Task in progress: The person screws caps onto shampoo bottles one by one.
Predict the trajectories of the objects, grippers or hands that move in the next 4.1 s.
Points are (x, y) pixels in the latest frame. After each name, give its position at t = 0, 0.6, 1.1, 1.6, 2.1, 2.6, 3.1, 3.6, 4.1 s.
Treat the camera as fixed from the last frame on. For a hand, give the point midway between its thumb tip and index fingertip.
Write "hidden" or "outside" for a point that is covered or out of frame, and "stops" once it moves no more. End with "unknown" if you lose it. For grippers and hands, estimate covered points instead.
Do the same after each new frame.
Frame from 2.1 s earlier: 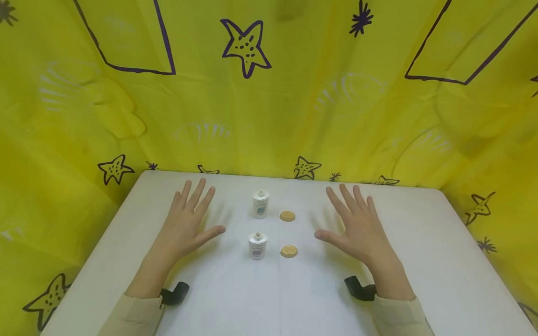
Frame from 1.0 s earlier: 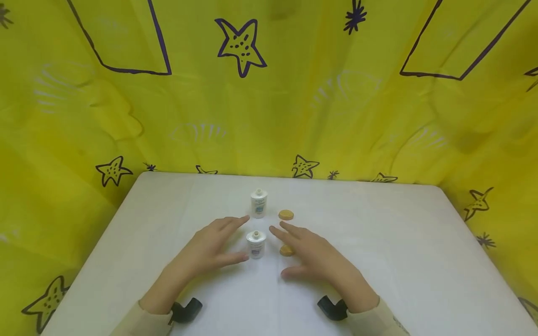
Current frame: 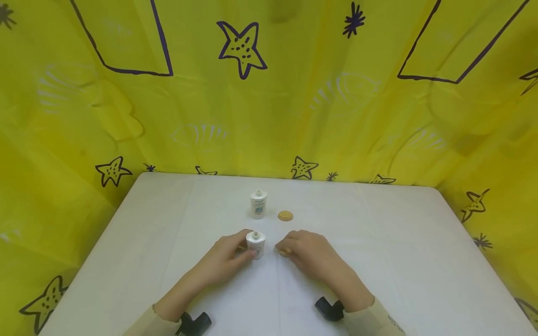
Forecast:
gold bottle cap: (285, 252) (288, 248) (287, 244) (287, 243) (286, 237) (280, 240) stops
right hand: (285, 253) (287, 250) (288, 247) (288, 245) (288, 239) (284, 243) stops

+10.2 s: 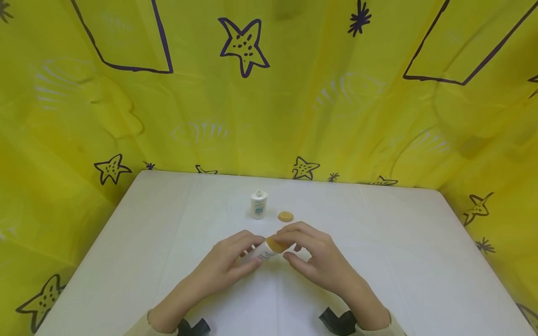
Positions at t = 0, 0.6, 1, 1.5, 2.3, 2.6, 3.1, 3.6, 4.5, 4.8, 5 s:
small white shampoo bottle: (262, 253) (262, 256) (260, 268) (263, 265) (262, 257) (261, 255) (259, 255) (260, 258) (259, 245) (254, 243) (253, 242)
gold bottle cap: (276, 244) (275, 245) (276, 251) (277, 255) (277, 250) (277, 251) (274, 250) (275, 253) (265, 231) (256, 227) (252, 228)
left hand: (268, 254) (269, 258) (270, 267) (270, 271) (266, 260) (264, 257) (263, 257) (263, 258) (266, 246) (261, 240) (259, 238)
right hand: (284, 248) (281, 250) (278, 258) (279, 261) (277, 256) (276, 255) (274, 253) (273, 255) (278, 239) (274, 241) (271, 245)

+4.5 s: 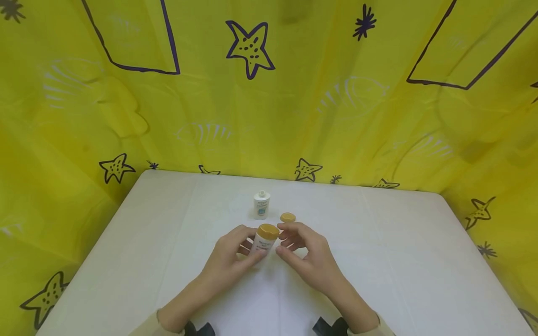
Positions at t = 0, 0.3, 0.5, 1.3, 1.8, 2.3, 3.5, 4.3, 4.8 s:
gold bottle cap: (268, 231) (259, 227) (255, 228) (255, 230) stops
gold bottle cap: (288, 217) (288, 217) (288, 217) (288, 217) (288, 217) (288, 217) (286, 212) (273, 206) (271, 206)
left hand: (269, 246) (264, 240) (262, 238) (261, 239) (255, 231) (254, 201) (263, 204) (258, 214) (260, 216)
right hand: (281, 239) (277, 242) (274, 245) (270, 249) (279, 239) (288, 217) (285, 213) (275, 208) (274, 206)

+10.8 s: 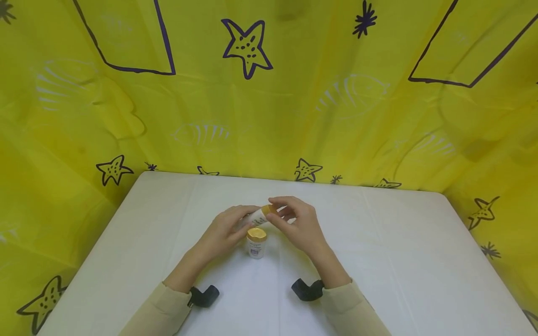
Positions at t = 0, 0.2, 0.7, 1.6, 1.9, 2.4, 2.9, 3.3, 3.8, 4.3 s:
gold bottle cap: (269, 210) (268, 209) (265, 209) (267, 213) (269, 214) (269, 214) (269, 214) (269, 214) (260, 203) (259, 199)

